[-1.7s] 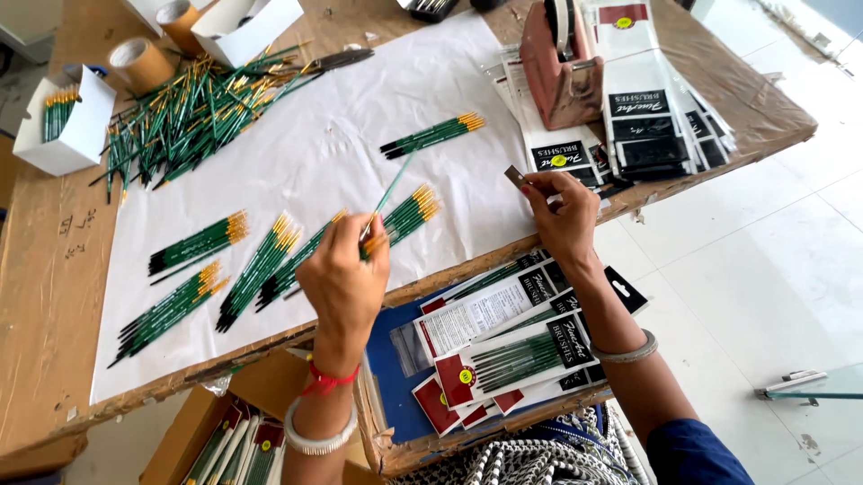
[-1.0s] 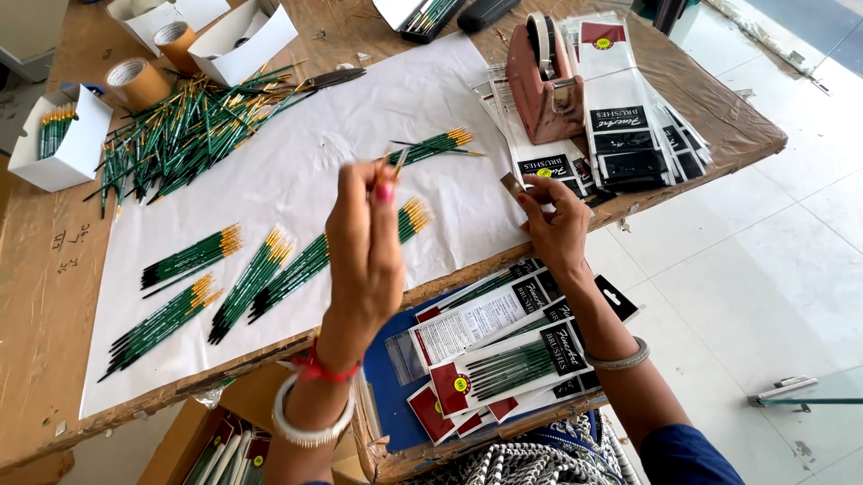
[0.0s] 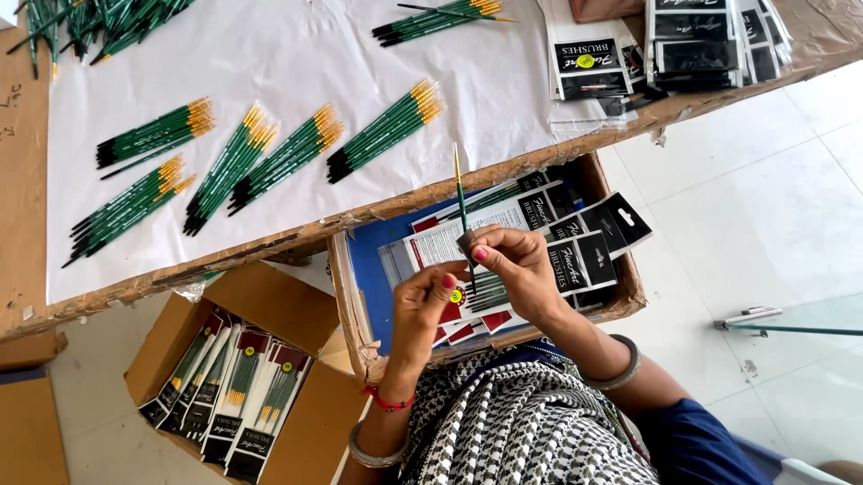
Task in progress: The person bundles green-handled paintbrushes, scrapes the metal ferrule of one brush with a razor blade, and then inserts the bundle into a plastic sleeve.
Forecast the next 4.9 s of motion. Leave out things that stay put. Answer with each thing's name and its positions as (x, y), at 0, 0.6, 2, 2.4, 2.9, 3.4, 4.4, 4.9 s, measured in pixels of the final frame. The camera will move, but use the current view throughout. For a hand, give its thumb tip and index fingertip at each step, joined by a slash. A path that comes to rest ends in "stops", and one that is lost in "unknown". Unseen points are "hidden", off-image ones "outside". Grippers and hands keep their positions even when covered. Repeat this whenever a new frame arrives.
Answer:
razor blade: (467, 245) (511, 210) (463, 228) (459, 234) (455, 240) (453, 249) (460, 252) (528, 226)
green paintbrush: (464, 218) (457, 225) (456, 226) (455, 224) (456, 224) (455, 223) (455, 222) (403, 80)
left hand: (445, 277)/(463, 277) (446, 277)/(454, 271) (437, 279)/(450, 275) (437, 280)/(449, 276) (437, 280)/(448, 276) (437, 279)/(448, 277) (436, 281)/(448, 279) (438, 92)/(393, 36)
right hand: (478, 252)/(474, 248) (522, 223)/(521, 214) (469, 239)/(466, 235) (470, 243)/(467, 240) (472, 247)/(467, 246) (469, 252)/(465, 254) (476, 257)/(477, 255) (541, 234)/(544, 227)

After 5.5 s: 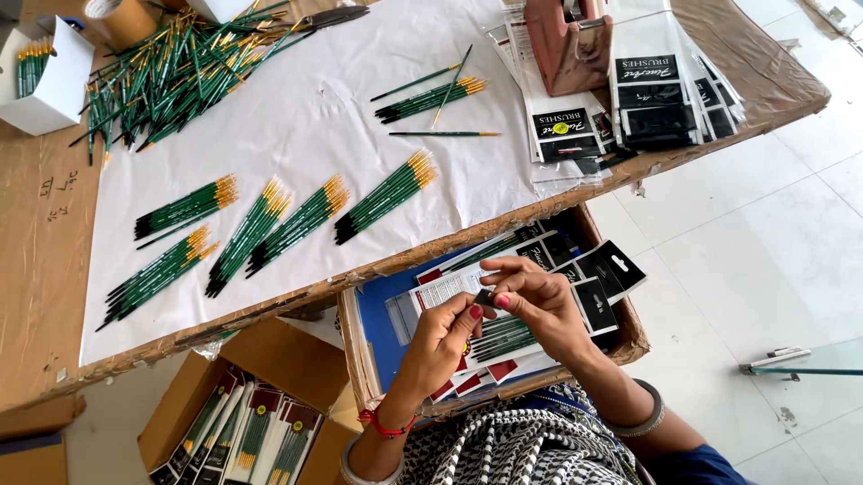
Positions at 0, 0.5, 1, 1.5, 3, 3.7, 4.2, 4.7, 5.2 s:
razor blade: (485, 298) (503, 231) (507, 247) (494, 253) (436, 249) (434, 243) (436, 240) (436, 176) (328, 130)
green paintbrush: hidden (455, 277) (442, 254) (440, 255) (437, 279) (437, 281) (436, 283) (399, 270) (354, 287)
left hand: (477, 307)/(488, 319) (434, 310)/(437, 299) (418, 302)/(426, 297) (419, 304)/(429, 299) (423, 317)/(434, 316) (423, 319)/(433, 319) (424, 322)/(430, 321) (389, 326)/(399, 320) (348, 345)/(363, 340)
right hand: (499, 299)/(494, 300) (516, 236)/(512, 235) (518, 254)/(515, 252) (504, 262)/(505, 257) (449, 255)/(449, 250) (447, 252)/(445, 241) (449, 249)/(448, 239) (445, 184)/(441, 176) (319, 124)/(316, 82)

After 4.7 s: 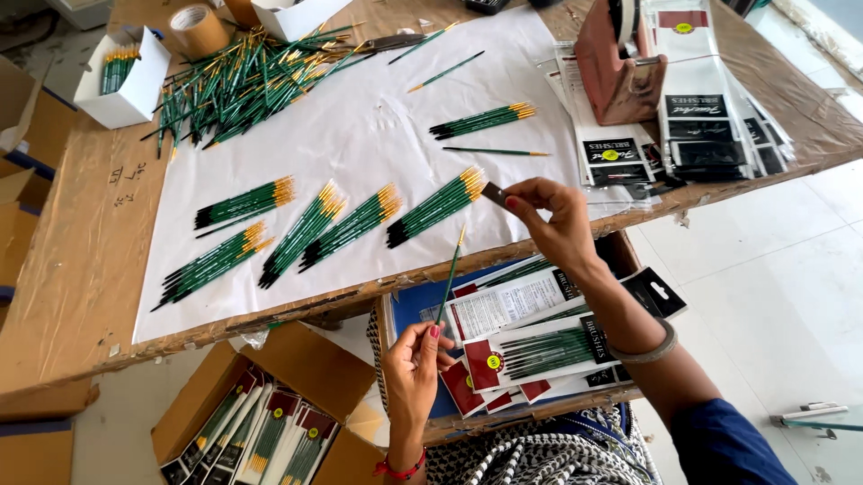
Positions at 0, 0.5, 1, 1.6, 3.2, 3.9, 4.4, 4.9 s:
razor blade: (495, 195) (407, 141) (400, 139) stops
green paintbrush: (446, 71) (446, 71) (446, 71) (446, 71) (424, 49) (431, 76) (456, 113) (517, 89)
green paintbrush: (449, 280) (405, 291) (415, 296) (491, 125) (490, 138) stops
left hand: (437, 332)/(445, 329) (394, 346)/(407, 343) (419, 342)/(425, 335) (359, 244)/(354, 227) unknown
right hand: (509, 202)/(506, 194) (403, 134)/(408, 95) (396, 287)/(398, 278) (527, 121)/(527, 114) (452, 39)/(448, 43) (449, 63)/(450, 65) (488, 111)/(492, 113) (492, 100)/(485, 103)

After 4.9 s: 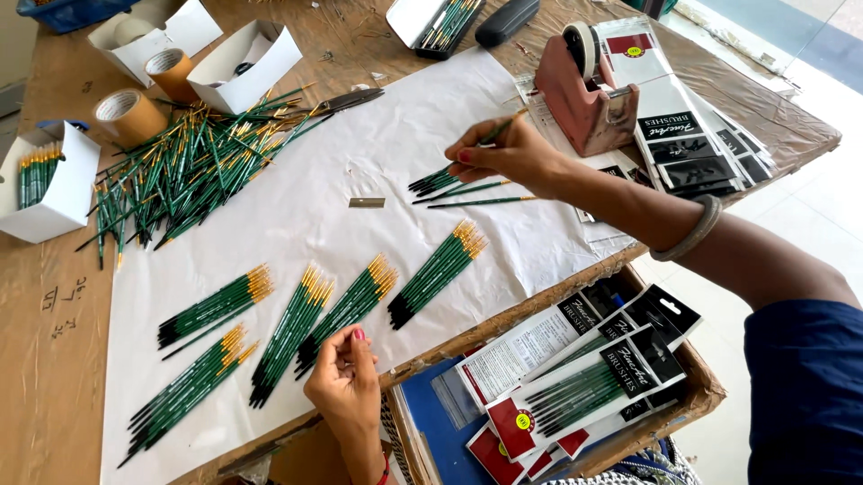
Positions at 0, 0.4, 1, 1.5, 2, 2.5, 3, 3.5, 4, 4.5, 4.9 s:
bundle of green paintbrushes: (438, 181) (438, 181) (451, 177) (461, 160) (554, 255) (579, 225) (509, 241) (501, 250) (504, 256) (508, 251) (504, 248)
left hand: (359, 335)/(358, 327) (360, 327)/(360, 322) (358, 330)/(359, 326) (362, 324)/(362, 320) (512, 293)/(501, 277) (553, 271)/(545, 252) (525, 240)/(515, 218) (526, 255)/(526, 242) (493, 250)/(492, 228) (485, 239)/(475, 234) (480, 228)/(477, 227)
right hand: (460, 152)/(452, 156) (510, 136)/(505, 132) (489, 211)/(458, 160) (471, 161)/(469, 152) (526, 280)/(508, 267) (551, 241)/(541, 242) (490, 268)/(484, 266) (493, 287)/(478, 265) (493, 292)/(480, 286) (495, 293)/(475, 287) (495, 287)/(473, 278)

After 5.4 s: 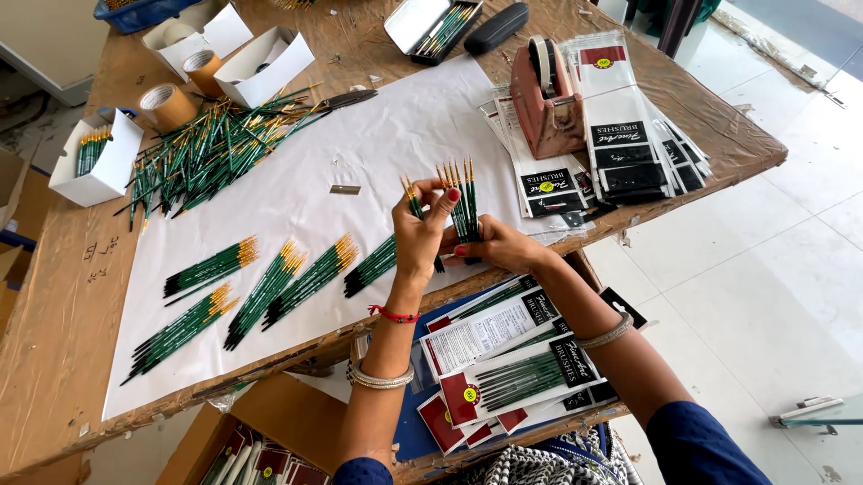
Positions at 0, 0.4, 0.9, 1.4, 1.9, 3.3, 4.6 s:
bundle of green paintbrushes: (449, 210) (423, 210) (428, 211) (375, 252) (325, 432) (378, 431) (373, 430)
pair of green paintbrushes: hidden (469, 202) (472, 205) (421, 228) (410, 362) (397, 367) (389, 361)
left hand: (441, 190)/(441, 191) (431, 184)/(441, 187) (440, 182)/(448, 191) (400, 221)/(407, 222) (338, 387)/(335, 371) (400, 406)/(406, 419) (392, 399)/(393, 416)
right hand: (455, 250)/(438, 243) (455, 253)/(440, 247) (458, 256)/(435, 245) (462, 239)/(452, 237) (455, 324)/(449, 319) (362, 215)/(354, 213) (419, 336)/(401, 327)

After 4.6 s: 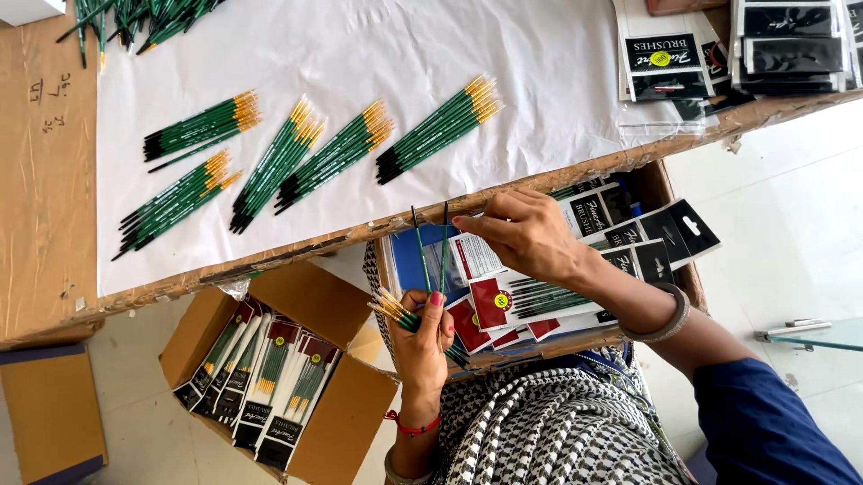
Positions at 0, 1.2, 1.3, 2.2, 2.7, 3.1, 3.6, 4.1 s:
razor blade: hidden (448, 232) (443, 250) (456, 216) (449, 233) (466, 184) (458, 44) (458, 44)
pair of green paintbrushes: (433, 256) (435, 257) (434, 256) (436, 257) (437, 257) (435, 258) (429, 256) (452, 260)
left hand: (436, 296)/(436, 313) (437, 299)/(438, 316) (437, 299)/(437, 317) (444, 300)/(443, 317) (446, 301)/(448, 317) (444, 302)/(447, 316) (439, 302)/(437, 316) (451, 313)/(446, 322)
right hand: (476, 234)/(457, 222) (472, 242)/(460, 232) (471, 249)/(457, 241) (478, 223)/(465, 212) (476, 234)/(460, 223) (491, 192)/(478, 182) (446, 210)/(425, 167) (505, 142)/(476, 115)

